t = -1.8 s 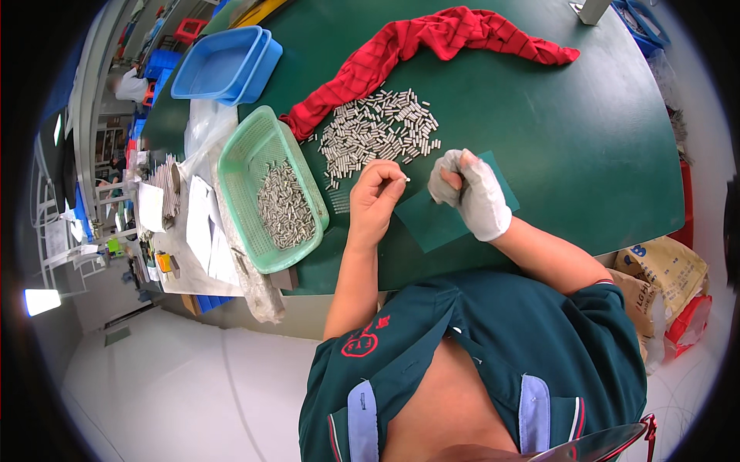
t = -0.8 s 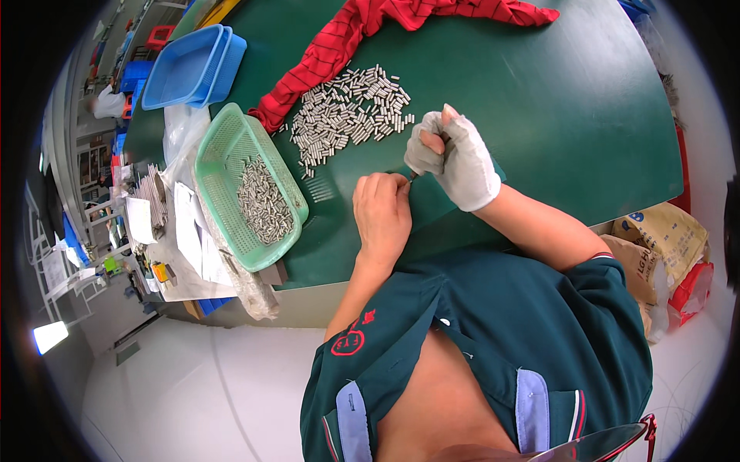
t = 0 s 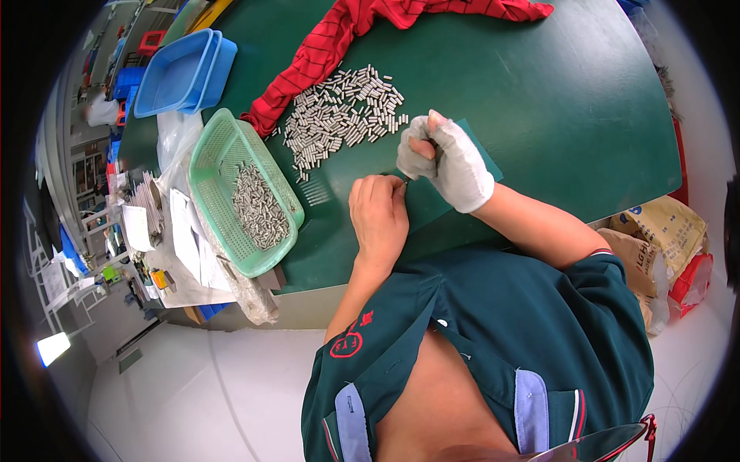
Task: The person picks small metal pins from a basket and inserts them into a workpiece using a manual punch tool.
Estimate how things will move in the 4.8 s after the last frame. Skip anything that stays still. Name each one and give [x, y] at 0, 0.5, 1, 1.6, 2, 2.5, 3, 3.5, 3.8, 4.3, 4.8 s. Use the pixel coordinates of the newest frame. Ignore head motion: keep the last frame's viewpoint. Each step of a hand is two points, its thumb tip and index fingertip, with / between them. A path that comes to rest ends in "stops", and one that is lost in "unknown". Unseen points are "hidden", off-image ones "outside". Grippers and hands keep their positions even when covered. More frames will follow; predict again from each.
small metal hand tool: [409, 179] hidden hidden hidden [410, 192] [413, 201] [414, 185] [414, 171] [409, 175] stops
small metal pin: hidden hidden hidden hidden hidden [379, 156] [390, 170] [399, 182] [401, 180] hidden hidden
left hand: [399, 189]/[398, 187] [401, 189]/[399, 186] [351, 196]/[345, 195] [338, 159]/[334, 155] [386, 139]/[383, 136] [376, 159]/[374, 154] [382, 180]/[381, 175] [394, 187]/[393, 179] [393, 187]/[394, 182] stops
right hand: [432, 108]/[431, 154] [429, 134]/[429, 172] [427, 136]/[429, 172] [415, 179]/[415, 194] [403, 204]/[404, 207] [405, 219]/[411, 213] [445, 106]/[438, 152] [444, 99]/[440, 147] [438, 101]/[436, 145] [436, 100]/[432, 150] [429, 107]/[429, 154]

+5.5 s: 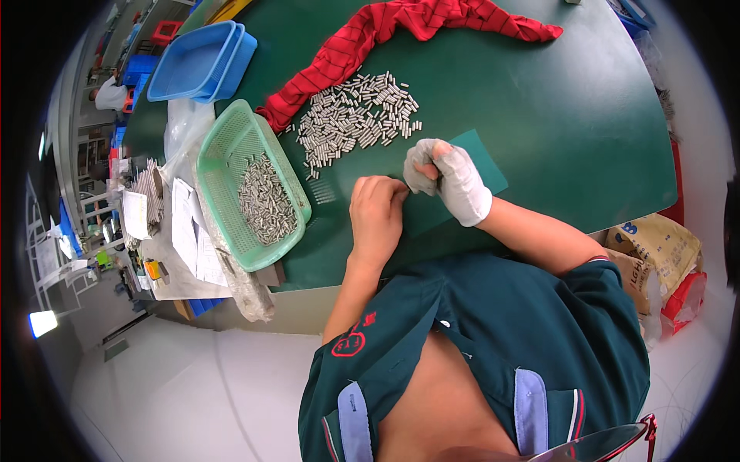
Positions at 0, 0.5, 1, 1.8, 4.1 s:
small metal pin: [408, 189] [351, 204] hidden hidden hidden
small metal pin: hidden hidden hidden [386, 153] [412, 187]
left hand: [399, 193]/[398, 190] [352, 206]/[347, 203] [296, 185]/[290, 181] [383, 158]/[380, 154] [404, 190]/[403, 186]
right hand: [435, 139]/[431, 174] [438, 146]/[435, 179] [434, 154]/[430, 182] [419, 201]/[422, 212] [445, 116]/[442, 160]

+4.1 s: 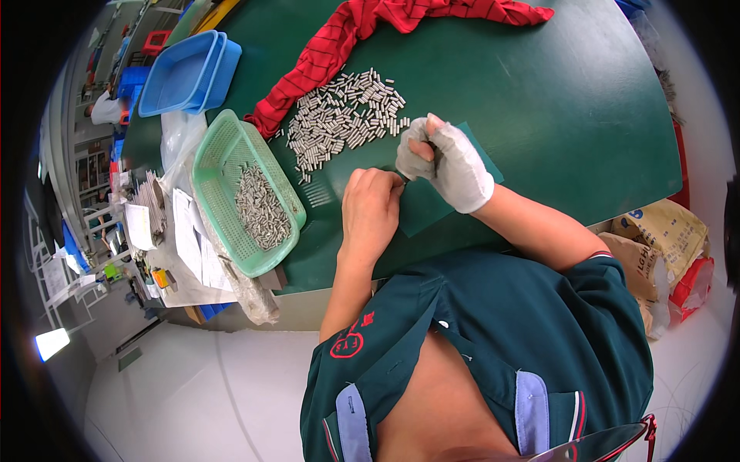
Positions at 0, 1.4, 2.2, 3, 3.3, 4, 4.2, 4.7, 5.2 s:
small metal pin: [405, 184] [316, 211] hidden hidden hidden hidden hidden hidden hidden
small metal pin: hidden hidden hidden [379, 174] [388, 176] [405, 182] [403, 183] hidden hidden
left hand: [397, 187]/[396, 184] [314, 212]/[305, 215] [366, 148]/[361, 144] [374, 177]/[371, 174] [392, 183]/[390, 180] [397, 188]/[394, 184] stops
right hand: [429, 111]/[431, 156] [430, 155]/[432, 178] [409, 182]/[414, 197] [437, 148]/[432, 177] [440, 116]/[437, 158] [440, 103]/[437, 150] [438, 105]/[435, 152] [429, 109]/[429, 155] [423, 129]/[426, 169]

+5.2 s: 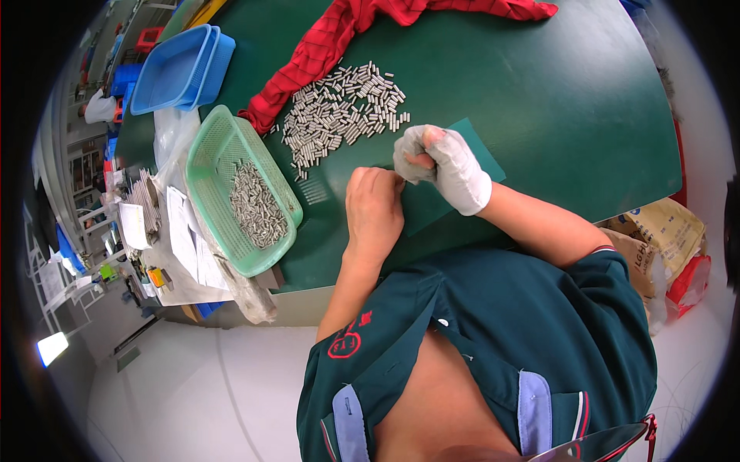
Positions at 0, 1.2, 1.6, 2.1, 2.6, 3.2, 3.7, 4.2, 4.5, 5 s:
small metal pin: hidden hidden hidden [360, 162] [379, 174] [398, 183] stops
left hand: [397, 184]/[395, 184] [282, 191]/[277, 191] [356, 145]/[351, 142] [356, 163]/[355, 160] [372, 176]/[371, 174] [392, 188]/[390, 181] [395, 188]/[394, 183] [395, 188]/[395, 184] [395, 188]/[395, 185] [388, 186]/[386, 184]
right hand: [425, 126]/[426, 167] [427, 148]/[428, 175] [425, 154]/[426, 179] [426, 160]/[425, 184] [446, 123]/[437, 159] [444, 104]/[439, 150] [439, 101]/[434, 152] [431, 107]/[430, 155] [425, 122]/[427, 166] [426, 136]/[427, 171]

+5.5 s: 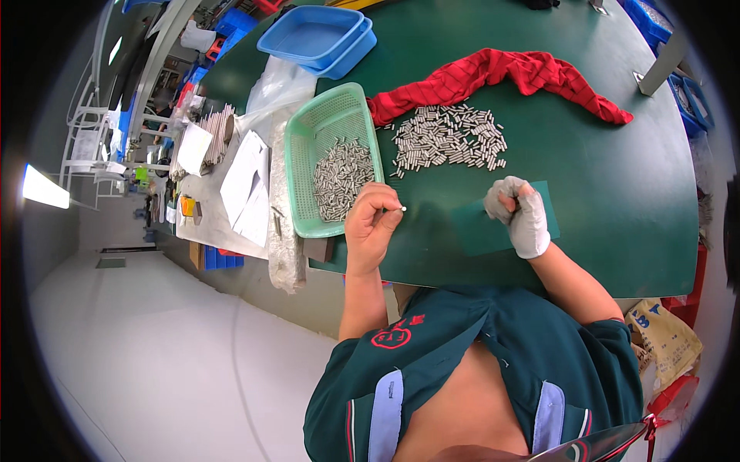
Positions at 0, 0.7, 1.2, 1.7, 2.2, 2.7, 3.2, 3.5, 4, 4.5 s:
small metal pin: hidden hidden hidden [457, 192] [468, 202] [478, 210] [479, 212] [479, 212] [479, 212] [464, 208]
left hand: [403, 210]/[396, 207] [446, 173]/[444, 165] [449, 172]/[447, 169] [455, 193]/[454, 190] [469, 208]/[469, 205] [470, 213]/[471, 208] stops
right hand: [528, 180]/[512, 209] [522, 182]/[506, 210] [518, 185]/[504, 212] [530, 181]/[510, 208] [537, 163]/[519, 199] [538, 159]/[522, 194] [537, 157]/[518, 192] [537, 157]/[518, 194] [534, 157]/[517, 194] [527, 166]/[511, 199]

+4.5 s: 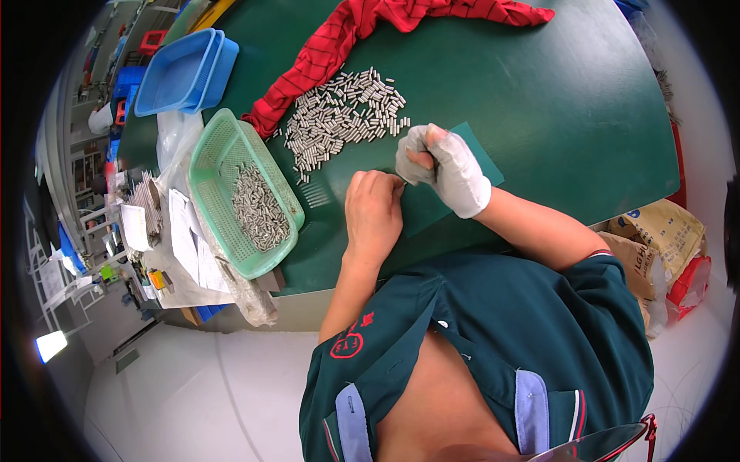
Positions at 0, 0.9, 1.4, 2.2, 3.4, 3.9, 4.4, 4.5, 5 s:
small metal pin: [383, 189] [339, 203] hidden hidden hidden hidden hidden hidden hidden
left hand: [397, 188]/[395, 186] [342, 205]/[333, 204] [270, 213]/[265, 211] [341, 159]/[338, 154] [401, 185]/[399, 180] [397, 186]/[398, 182] unknown
right hand: [430, 122]/[428, 163] [431, 136]/[431, 170] [437, 127]/[432, 166] [431, 129]/[431, 169] [441, 109]/[439, 156] [439, 107]/[436, 155] [433, 110]/[432, 156] [433, 110]/[431, 157] [431, 137]/[430, 174]

